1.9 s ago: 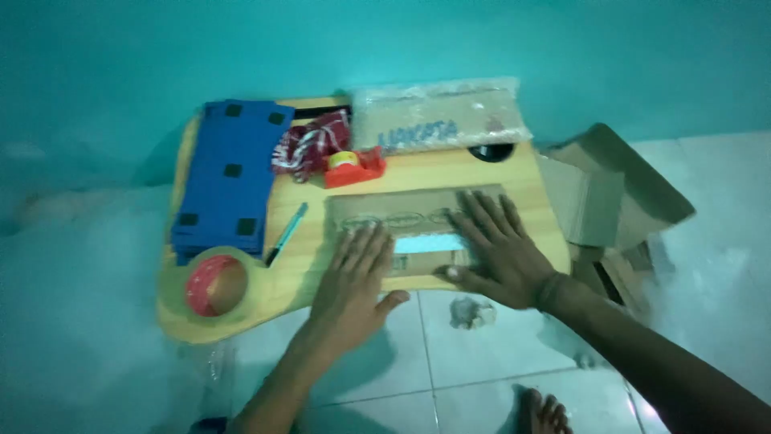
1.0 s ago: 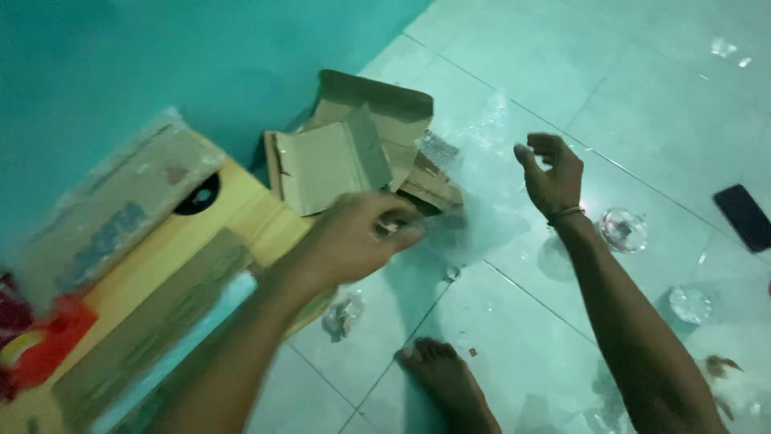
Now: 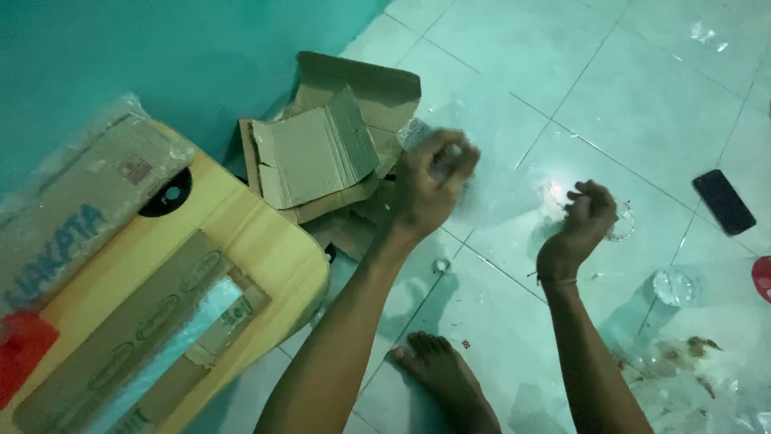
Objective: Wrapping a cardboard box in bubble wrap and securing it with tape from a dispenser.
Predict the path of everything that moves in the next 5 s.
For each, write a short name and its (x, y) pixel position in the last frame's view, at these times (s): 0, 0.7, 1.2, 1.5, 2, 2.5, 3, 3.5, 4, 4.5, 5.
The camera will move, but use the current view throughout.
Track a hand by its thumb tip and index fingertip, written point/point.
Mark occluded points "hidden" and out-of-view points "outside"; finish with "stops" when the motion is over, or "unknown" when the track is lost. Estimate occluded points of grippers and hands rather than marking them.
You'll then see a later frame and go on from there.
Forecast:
flat cardboard box with white strip: (151, 341) (151, 341) (151, 341) (151, 341) (151, 341) (151, 341) (151, 341) (151, 341) (151, 341) (147, 369) (146, 388)
bubble wrap sheet: (476, 163) (419, 133) (326, 267) (110, 283) (156, 236) (91, 308) (88, 307) (44, 346) (58, 332) (144, 291) (138, 301)
left hand: (476, 149)/(474, 152) (435, 110)/(420, 94) (142, 334)/(154, 265) outside outside outside outside outside outside outside/(37, 416) outside/(61, 404)
right hand: (585, 196)/(590, 182) (456, 203)/(462, 177) (500, 165)/(453, 169) (260, 196)/(247, 202) (253, 368)/(245, 308) (248, 248)/(257, 168) (251, 213)/(225, 165) (169, 355)/(140, 300) (164, 284)/(151, 240) (190, 264)/(180, 216) (168, 295)/(144, 253)

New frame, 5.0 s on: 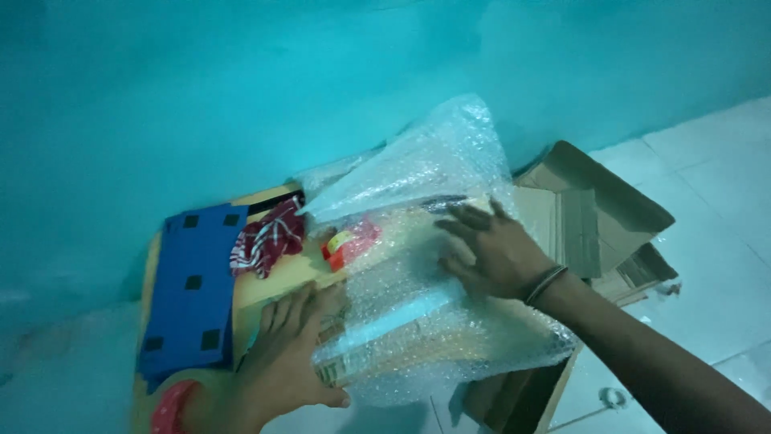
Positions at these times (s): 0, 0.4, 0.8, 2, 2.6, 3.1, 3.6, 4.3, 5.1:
flat cardboard box with white strip: (379, 316) (371, 319) (371, 319) hidden hidden (473, 364) (442, 322) (425, 311) (426, 316)
bubble wrap sheet: (422, 253) (427, 249) (426, 246) (429, 261) (412, 259) (416, 231) (411, 230) (409, 231) (416, 233)
red tape dispenser: (351, 244) (360, 245) (327, 259) (297, 271) stops
left hand: (343, 402)/(332, 291) (352, 283)/(329, 251) (321, 277)/(309, 259) unknown
right hand: (444, 261)/(440, 222) (423, 247)/(425, 217) (424, 243)/(419, 212) (429, 249)/(424, 218) (423, 264)/(422, 234) (460, 258)/(440, 219) (457, 240)/(436, 209) (598, 363)/(588, 363) (462, 407)/(465, 406)

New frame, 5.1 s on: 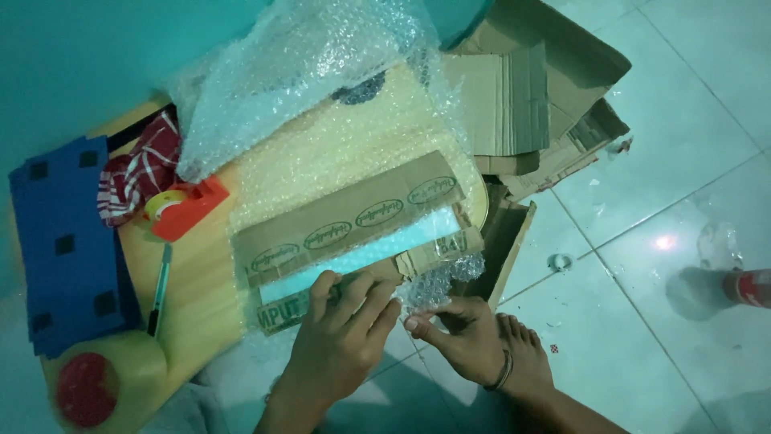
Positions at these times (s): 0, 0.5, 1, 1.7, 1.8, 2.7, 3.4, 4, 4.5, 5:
left hand: (386, 321)/(392, 298) (391, 304)/(394, 293) (430, 305)/(409, 297) (404, 305)/(403, 302) (404, 306)/(402, 301) (404, 310)/(397, 310) (415, 325)/(402, 315) (400, 315)/(395, 313) (397, 318)/(387, 322) (399, 326)/(418, 301)
right hand: (409, 325)/(413, 321) (409, 319)/(416, 318) (415, 329)/(415, 318) (421, 326)/(411, 315) (422, 321)/(408, 313) (412, 323)/(407, 315) (426, 321)/(423, 324) (430, 312)/(427, 321) (429, 305)/(420, 308) (430, 305)/(414, 298)

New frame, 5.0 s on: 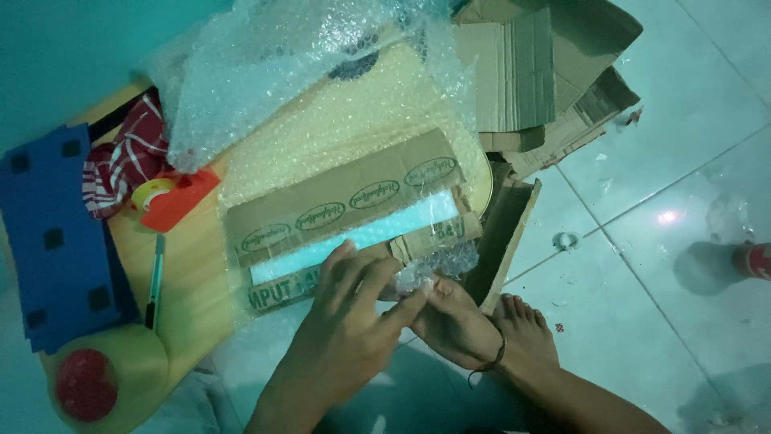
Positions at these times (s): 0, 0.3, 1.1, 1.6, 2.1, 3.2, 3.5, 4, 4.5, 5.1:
flat cardboard box with white strip: (351, 222) (351, 223) (344, 233) (340, 224) (333, 225) (310, 237) (295, 232) stops
bubble wrap sheet: (331, 118) (333, 120) (321, 128) (328, 119) (321, 125) (321, 125) (321, 125) (319, 121) (310, 127) (296, 119)
left hand: (397, 314)/(416, 288) (395, 306)/(395, 284) (388, 317)/(387, 304) (385, 322)/(372, 284) (384, 320)/(371, 280) (295, 338)/(270, 285) (291, 365)/(247, 321) (285, 351)/(286, 333) (271, 354)/(256, 353) (335, 353)/(333, 350)
right hand: (430, 291)/(413, 284) (425, 289)/(419, 295) (417, 303)/(395, 284) (453, 284)/(438, 269) (426, 352)/(416, 341) (404, 320)/(413, 321) (388, 331)/(377, 312) (294, 333)/(271, 318) (283, 324)/(269, 318) (295, 323)/(275, 313)

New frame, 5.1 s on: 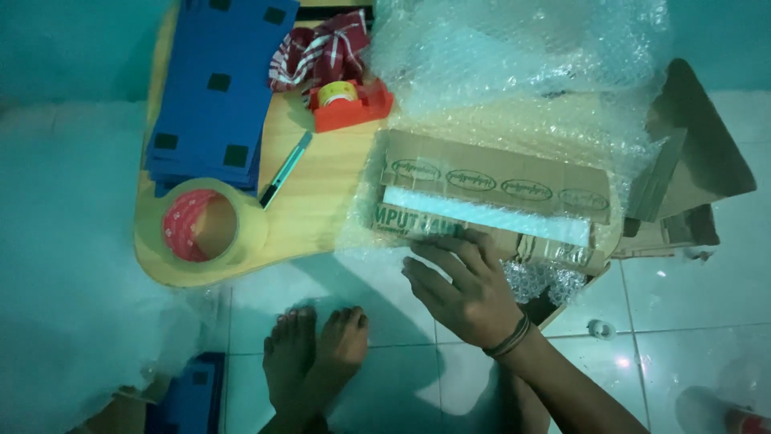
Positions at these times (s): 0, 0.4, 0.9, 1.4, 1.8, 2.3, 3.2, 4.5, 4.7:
flat cardboard box with white strip: (493, 201) (493, 201) (493, 201) (493, 201) (493, 201) (493, 201) (537, 203) (524, 213) (528, 212)
bubble wrap sheet: (506, 108) (511, 112) (516, 115) (514, 122) (519, 113) (521, 115) (528, 116) (528, 110) (525, 110)
left hand: (363, 320)/(360, 318) (365, 331)/(358, 314) (418, 292)/(425, 286) (408, 287)/(403, 280) (347, 304)/(338, 304) (367, 341)/(368, 326) (471, 270)/(496, 172) (458, 258)/(518, 179) (468, 259)/(520, 180)
right hand: (414, 277)/(409, 260) (430, 285)/(425, 266) (443, 286)/(439, 270) (443, 281)/(436, 266) (447, 273)/(442, 259) (446, 303)/(441, 292) (576, 296)/(587, 292) (582, 306)/(589, 313) (583, 307)/(590, 312)

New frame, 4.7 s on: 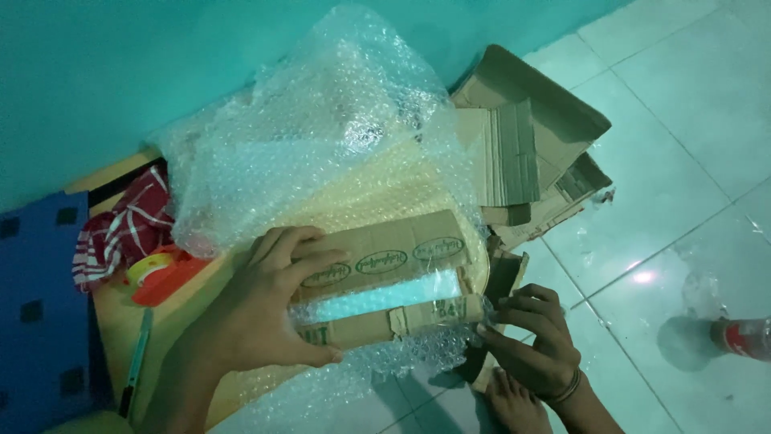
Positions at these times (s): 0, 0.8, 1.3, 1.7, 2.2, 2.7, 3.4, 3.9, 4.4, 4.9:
flat cardboard box with white strip: (371, 283) (373, 273) (364, 271) (351, 267) (351, 267) (354, 273) (339, 279) (358, 270) (348, 262) (364, 266)
bubble wrap sheet: (331, 187) (333, 184) (332, 183) (327, 179) (324, 186) (328, 184) (312, 192) (316, 190) (325, 179) (340, 183)
red tape dispenser: (166, 275) (166, 275) (166, 275) (166, 275) (166, 275) (166, 275) (166, 275) (166, 275) (164, 253) (81, 358)
left hand: (335, 363)/(348, 260) (349, 358)/(351, 256) (356, 377)/(337, 280) (304, 392)/(294, 366) (289, 338)/(267, 337) (275, 340)/(237, 337) (308, 361)/(296, 340) (307, 391)/(302, 363) (172, 282)/(122, 234) (103, 396)/(58, 341)
right hand: (482, 331)/(488, 335) (482, 328)/(486, 323) (466, 289)/(467, 273) (467, 281)/(465, 262) (474, 291)/(469, 265) (395, 345)/(383, 320) (356, 317)/(367, 303) (333, 313)/(372, 294) (327, 308)/(368, 291) (331, 309)/(379, 297)

